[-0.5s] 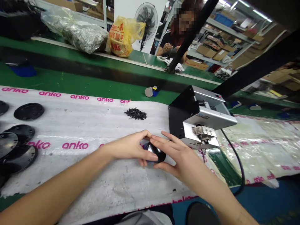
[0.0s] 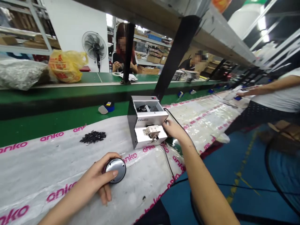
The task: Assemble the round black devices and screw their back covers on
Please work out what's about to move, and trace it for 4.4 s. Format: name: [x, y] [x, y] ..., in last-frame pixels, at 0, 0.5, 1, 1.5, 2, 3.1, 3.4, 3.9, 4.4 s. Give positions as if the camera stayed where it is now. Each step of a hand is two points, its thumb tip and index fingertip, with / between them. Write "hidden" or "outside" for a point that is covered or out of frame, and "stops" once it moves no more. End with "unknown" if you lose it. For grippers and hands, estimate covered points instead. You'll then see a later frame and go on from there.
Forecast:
round blue-black device body: [115, 171] [115, 171] [115, 172] [116, 170] [114, 173] [115, 174] [116, 174] [115, 173] [110, 176]
black electric screwdriver: hidden [194, 111] [175, 105] [189, 91] [137, 117] [112, 116] [131, 117] [182, 101] [140, 114]
right hand: [167, 116]/[168, 115] [202, 114]/[178, 110] [186, 111]/[163, 109] [182, 108]/[166, 105] unknown

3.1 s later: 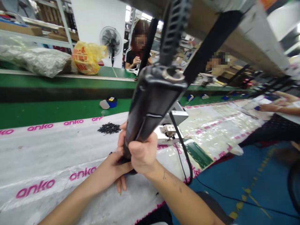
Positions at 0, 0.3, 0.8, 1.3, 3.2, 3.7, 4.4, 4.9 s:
round blue-black device body: [137, 165] [139, 166] [136, 166] [125, 169] [125, 163] [125, 163] [119, 151] [34, 105]
round black back cover: [139, 164] [140, 165] [137, 165] [128, 168] [126, 162] [125, 161] [120, 150] [31, 100]
black electric screwdriver: [148, 106] [166, 110] [219, 100] [190, 105] [198, 108] [183, 117] [246, 143] [180, 166]
right hand: [130, 144]/[125, 132] [169, 125]/[150, 116] [220, 112]/[196, 104] [180, 154]/[145, 128] [178, 163]/[145, 129] [172, 160]/[144, 135] [247, 165]/[193, 131] [161, 160]/[155, 145]

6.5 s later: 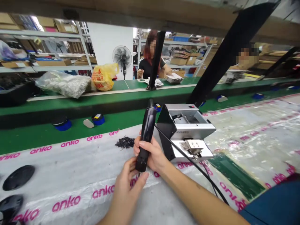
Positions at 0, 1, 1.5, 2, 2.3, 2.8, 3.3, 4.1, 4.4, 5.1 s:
black electric screwdriver: [146, 137] [165, 140] [251, 151] [203, 187] [186, 173] [179, 170] [179, 169] [182, 174] [178, 173] [222, 157]
left hand: [145, 171]/[139, 157] [148, 176]/[144, 159] [151, 181]/[156, 178] outside outside/[167, 204] outside/[161, 198] outside/[170, 210] outside/[179, 218] [160, 224]/[179, 217] unknown
right hand: [139, 142]/[141, 136] [148, 142]/[153, 135] [256, 146]/[245, 134] [208, 195]/[201, 165] [194, 191]/[188, 177] [179, 182]/[179, 170] [182, 189]/[179, 163] [186, 214]/[188, 161] [183, 205]/[185, 157] [216, 153]/[232, 141]

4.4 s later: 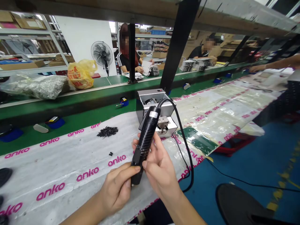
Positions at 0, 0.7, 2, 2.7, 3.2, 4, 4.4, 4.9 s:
black electric screwdriver: [145, 142] [186, 127] [179, 133] stops
round green circuit board: hidden hidden [115, 163] [117, 148] [115, 150] [113, 155] stops
small black plastic button: hidden hidden hidden [98, 139] [103, 142] [104, 146] stops
right hand: [142, 159]/[149, 128] [179, 125]/[193, 114] [187, 126]/[198, 114] [115, 142]/[109, 135] [114, 143]/[106, 138] [111, 151]/[103, 147] [111, 151]/[108, 146] [111, 149]/[108, 146]

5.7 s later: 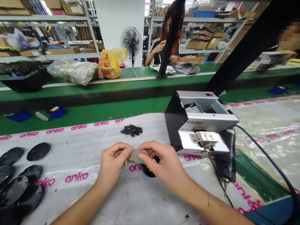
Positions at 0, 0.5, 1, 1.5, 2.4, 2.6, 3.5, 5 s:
round blue-black device body: [151, 166] [151, 166] [146, 162] [135, 150] [133, 150] stops
round green circuit board: [138, 156] [139, 152] [148, 149] [144, 150] [139, 147] [135, 147] [135, 147] hidden
left hand: [133, 147]/[132, 152] [135, 152]/[134, 147] [154, 176]/[143, 136] [136, 159]/[136, 139] [134, 143]/[135, 139] [128, 142]/[133, 140] [132, 142]/[134, 140] [133, 143]/[137, 139]
right hand: [140, 154]/[137, 152] [140, 156]/[133, 143] [147, 156]/[140, 143] [141, 157]/[139, 145] [138, 153]/[135, 146] [136, 153]/[132, 150] [136, 153]/[132, 150] [114, 143]/[104, 134]

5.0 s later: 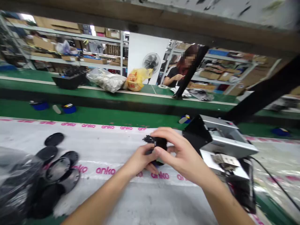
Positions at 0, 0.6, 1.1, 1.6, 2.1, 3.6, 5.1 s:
black electric screwdriver: [244, 186] [244, 186] [244, 186] [244, 186] [244, 186] [244, 186] outside
round blue-black device body: [155, 157] [159, 159] [158, 160] [158, 161] [157, 161] [156, 163] [175, 181]
round black back cover: [160, 146] [168, 161] [173, 158] [172, 159] [160, 158] [159, 160] [175, 181]
left hand: [161, 150]/[161, 148] [163, 157]/[158, 150] [162, 157]/[157, 153] [161, 158]/[157, 153] [156, 159]/[159, 153] [151, 161]/[160, 152] [187, 180]/[173, 171]
right hand: [157, 145]/[149, 136] [170, 170]/[163, 147] [172, 169]/[170, 148] [171, 169]/[170, 148] [160, 168]/[158, 149] [159, 169]/[155, 151] outside

